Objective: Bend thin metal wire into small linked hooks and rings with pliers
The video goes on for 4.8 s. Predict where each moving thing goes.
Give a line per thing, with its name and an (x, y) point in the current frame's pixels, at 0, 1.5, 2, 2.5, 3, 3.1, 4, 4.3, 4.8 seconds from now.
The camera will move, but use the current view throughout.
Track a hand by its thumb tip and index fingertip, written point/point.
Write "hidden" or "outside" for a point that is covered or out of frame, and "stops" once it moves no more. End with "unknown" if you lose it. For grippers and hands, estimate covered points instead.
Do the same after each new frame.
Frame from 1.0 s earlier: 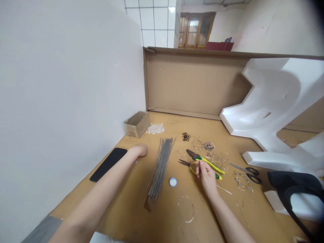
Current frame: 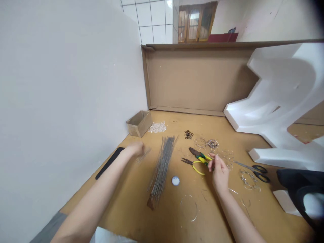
long thin wire: hidden hidden hidden (172, 138) (187, 126) (190, 124) (177, 138) (176, 136) (172, 131)
short wire piece: hidden hidden hidden (148, 149) (145, 146) (148, 141) (178, 162) (178, 162) (178, 165)
right hand: (216, 157)/(209, 155) (164, 161)/(166, 161) unknown

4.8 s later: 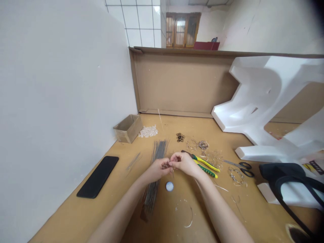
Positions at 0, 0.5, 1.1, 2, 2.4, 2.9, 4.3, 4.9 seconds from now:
yellow and green cutting pliers: (201, 163) (201, 163) (201, 163) (201, 163) (195, 160) (194, 160) (189, 163) (187, 163)
long thin wire: (164, 135) (182, 131) (183, 131) (181, 153) (185, 123) (180, 123) (178, 137) (178, 137)
short wire piece: (172, 169) (175, 171) (175, 171) (177, 155) (168, 150) (167, 151) (164, 164) (163, 166)
left hand: (174, 170)/(171, 170) (177, 175)/(175, 172) (178, 175)/(176, 173) (181, 157)/(180, 160) (171, 149)/(170, 152) (170, 150)/(170, 152) (168, 160)/(172, 159) (168, 160)/(173, 159)
right hand: (169, 164)/(172, 164) (175, 156)/(178, 156) (176, 157)/(177, 156) (178, 154)/(180, 155) (195, 164)/(193, 155) (198, 165)/(197, 158) (192, 174)/(183, 172) (188, 174)/(178, 166)

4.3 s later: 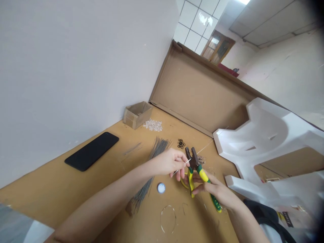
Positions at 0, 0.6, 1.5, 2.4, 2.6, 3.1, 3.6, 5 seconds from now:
yellow and green cutting pliers: (198, 177) (199, 177) (198, 177) (200, 178) (199, 179) (189, 176) (190, 179) (184, 172)
long thin wire: (202, 149) (202, 150) (201, 154) (200, 154) (200, 156) (192, 156) (193, 158) (191, 153)
short wire piece: (179, 169) (177, 171) (175, 172) (175, 173) (175, 173) (171, 168) (172, 169) (169, 163)
left hand: (186, 167)/(189, 167) (184, 167)/(189, 168) (185, 166)/(189, 168) (184, 168)/(189, 169) (184, 169)/(189, 170) (177, 167)/(182, 168) (177, 167)/(183, 168) (176, 162)/(179, 164)
right hand: (200, 188)/(191, 183) (197, 188)/(187, 175) (199, 187)/(190, 175) (195, 188)/(189, 176) (193, 185)/(189, 179) (182, 179)/(182, 179) (186, 186)/(179, 181) (179, 176)/(177, 171)

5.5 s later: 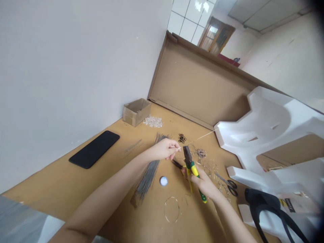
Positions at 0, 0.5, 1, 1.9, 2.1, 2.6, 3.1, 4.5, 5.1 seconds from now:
yellow and green cutting pliers: (192, 171) (186, 180) (191, 186) (191, 186) (191, 186) (191, 186) (191, 186) (191, 186) (185, 183)
long thin wire: (197, 139) (197, 154) (205, 154) (202, 161) (201, 161) (199, 155) (198, 177) (185, 166) (190, 144)
short wire piece: (173, 152) (176, 157) (175, 163) (180, 166) (180, 166) hidden hidden hidden (168, 160)
left hand: (180, 151)/(180, 153) (183, 155)/(187, 158) (186, 162)/(188, 167) (187, 165)/(188, 170) (189, 164)/(190, 169) (196, 159)/(195, 164) (192, 178)/(193, 184) (181, 168)/(183, 169) (171, 159)/(170, 161)
right hand: (190, 176)/(184, 168) (185, 183)/(187, 173) (199, 168)/(197, 163) (195, 166)/(191, 164) (196, 166)/(192, 163) (199, 159)/(197, 158) (201, 177)/(200, 183) (188, 167)/(184, 170) (193, 196)/(190, 177)

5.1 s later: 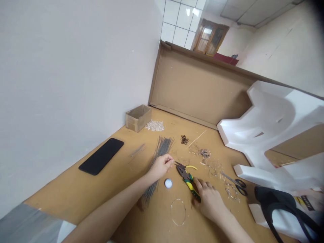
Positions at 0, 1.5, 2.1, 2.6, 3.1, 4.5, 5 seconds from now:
yellow and green cutting pliers: (190, 184) (194, 166) (194, 167) (195, 168) (195, 167) hidden hidden
long thin wire: (191, 144) (200, 143) (199, 144) (200, 144) (199, 143) (208, 135) (208, 136)
left hand: (173, 160)/(173, 163) (184, 152)/(183, 155) (182, 152)/(183, 156) (183, 153)/(184, 156) (182, 153)/(184, 156) (189, 133)/(190, 136) (186, 132)/(187, 136)
right hand: (198, 197)/(194, 177) (197, 184)/(187, 165) (194, 182)/(186, 171) (196, 182)/(187, 168) (196, 179)/(189, 165) unknown

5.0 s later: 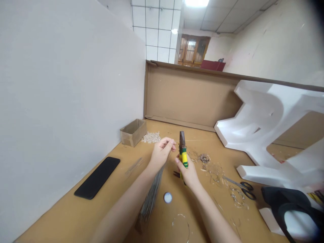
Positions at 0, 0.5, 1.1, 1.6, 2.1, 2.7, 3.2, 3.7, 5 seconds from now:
yellow and green cutting pliers: hidden (191, 156) (186, 160) (189, 157) (178, 167) (186, 160) (182, 163) (179, 170) (189, 186)
long thin wire: (197, 142) (198, 142) (188, 144) (196, 144) (185, 148) (202, 146) (193, 145) (184, 144) (178, 140)
short wire piece: hidden hidden hidden hidden (159, 153) (166, 154) (135, 163) hidden hidden
left hand: (174, 141)/(175, 144) (186, 179)/(188, 155) (183, 166)/(185, 160) (187, 178)/(186, 168) (173, 150)/(172, 151) (172, 154)/(171, 154) (134, 166)/(130, 164) (145, 151)/(141, 154) (179, 163)/(179, 168)

